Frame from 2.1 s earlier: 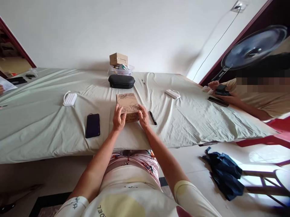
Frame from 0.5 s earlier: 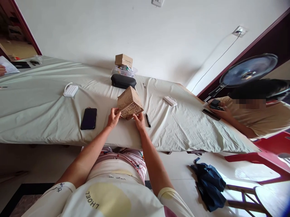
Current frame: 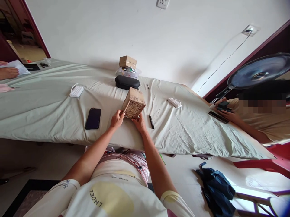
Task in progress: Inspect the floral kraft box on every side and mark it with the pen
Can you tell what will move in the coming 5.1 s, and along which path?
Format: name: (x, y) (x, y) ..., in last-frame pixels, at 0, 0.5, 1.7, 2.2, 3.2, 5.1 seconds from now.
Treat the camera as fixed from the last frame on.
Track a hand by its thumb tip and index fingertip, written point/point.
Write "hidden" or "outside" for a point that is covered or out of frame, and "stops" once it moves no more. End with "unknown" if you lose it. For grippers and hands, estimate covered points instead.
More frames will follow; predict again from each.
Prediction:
left hand: (124, 113)/(122, 112) (126, 118)/(125, 120) (123, 112)/(116, 104) (119, 110)/(119, 108) (119, 110)/(119, 108) (129, 117)/(119, 105)
right hand: (131, 119)/(136, 110) (132, 118)/(139, 109) (141, 114)/(139, 110) (140, 114)/(142, 110) (134, 117)/(139, 109) (129, 119)/(129, 114)

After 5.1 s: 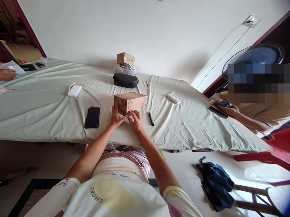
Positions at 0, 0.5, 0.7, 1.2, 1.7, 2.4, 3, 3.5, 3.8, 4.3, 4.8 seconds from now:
left hand: (129, 115)/(118, 103) (123, 112)/(118, 102) (122, 112)/(119, 103) (123, 110)/(121, 106) (113, 107)/(116, 108) (128, 114)/(115, 105) (117, 108)/(116, 108) (121, 113)/(115, 107) (125, 115)/(115, 106) (123, 115)/(114, 105) (120, 109)/(114, 105)
right hand: (128, 117)/(128, 111) (144, 111)/(147, 108) (145, 111)/(148, 108) (148, 112)/(148, 111) (140, 114)/(143, 108) (134, 114)/(143, 106) (145, 112)/(145, 110) (138, 118)/(143, 110) (135, 117)/(144, 110) (134, 116)/(146, 108) (141, 112)/(147, 107)

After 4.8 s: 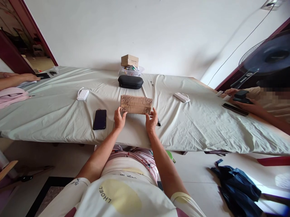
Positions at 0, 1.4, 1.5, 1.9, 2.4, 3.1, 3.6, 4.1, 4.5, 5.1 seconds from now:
left hand: (126, 111)/(120, 107) (125, 115)/(122, 110) (125, 115)/(122, 111) (124, 115)/(122, 110) (133, 118)/(122, 105) (126, 115)/(117, 105) (122, 115)/(116, 107) (125, 114)/(117, 105) (125, 113)/(126, 109) (132, 118)/(123, 106)
right hand: (147, 113)/(153, 107) (144, 117)/(149, 112) (144, 118)/(148, 112) (145, 118)/(149, 112) (139, 115)/(151, 107) (143, 114)/(151, 106) (143, 115)/(152, 106) (149, 113)/(154, 110) (146, 113)/(148, 114) (140, 115)/(143, 118)

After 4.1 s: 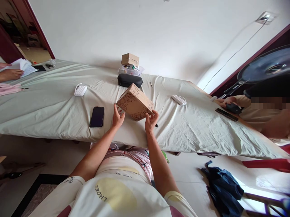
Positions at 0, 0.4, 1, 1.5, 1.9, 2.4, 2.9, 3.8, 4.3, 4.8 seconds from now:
floral kraft cardboard box: (135, 102) (132, 101) (133, 101) (134, 100) (133, 102) (136, 102) (141, 105) (133, 108) stops
left hand: (123, 113)/(116, 103) (123, 112)/(125, 107) (130, 117)/(122, 105) (126, 112)/(123, 105) (122, 109)/(117, 106) (122, 109)/(120, 105) (127, 113)/(124, 105) (121, 110)/(116, 101) stops
right hand: (147, 113)/(152, 111) (144, 113)/(146, 114) (138, 115)/(141, 117) (141, 113)/(141, 117) (133, 119)/(137, 123) (139, 115)/(145, 108) (157, 113)/(158, 109) (146, 113)/(147, 119) (149, 110)/(148, 111) (145, 112)/(146, 115)

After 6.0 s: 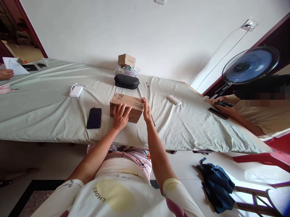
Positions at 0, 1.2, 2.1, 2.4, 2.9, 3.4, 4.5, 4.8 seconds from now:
floral kraft cardboard box: (127, 107) (131, 104) (132, 105) (134, 106) (135, 106) (132, 107) (133, 106) (132, 105)
left hand: (129, 115)/(131, 108) (125, 118)/(122, 110) (122, 117)/(122, 109) (123, 118)/(124, 110) (127, 118)/(127, 112) (126, 115)/(125, 115) (121, 113)/(124, 112) (121, 113)/(122, 110)
right hand: (146, 101)/(140, 98) (132, 119)/(136, 118) (135, 115)/(137, 119) (136, 114)/(139, 118) (139, 110)/(144, 105) (142, 113)/(142, 108) (140, 114)/(140, 108) (137, 114)/(138, 108)

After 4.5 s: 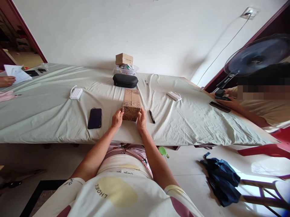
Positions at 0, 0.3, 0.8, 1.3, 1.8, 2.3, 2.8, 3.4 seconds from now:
left hand: (121, 112)/(123, 111) (121, 112)/(122, 109) (121, 114)/(121, 110) (121, 114)/(121, 109) (120, 112)/(121, 108) stops
right hand: (139, 112)/(139, 106) (136, 113)/(137, 106) (134, 114)/(136, 107) (133, 115)/(135, 108) (132, 117)/(134, 109) (133, 117)/(134, 110) (133, 118)/(133, 110) (141, 112)/(142, 107)

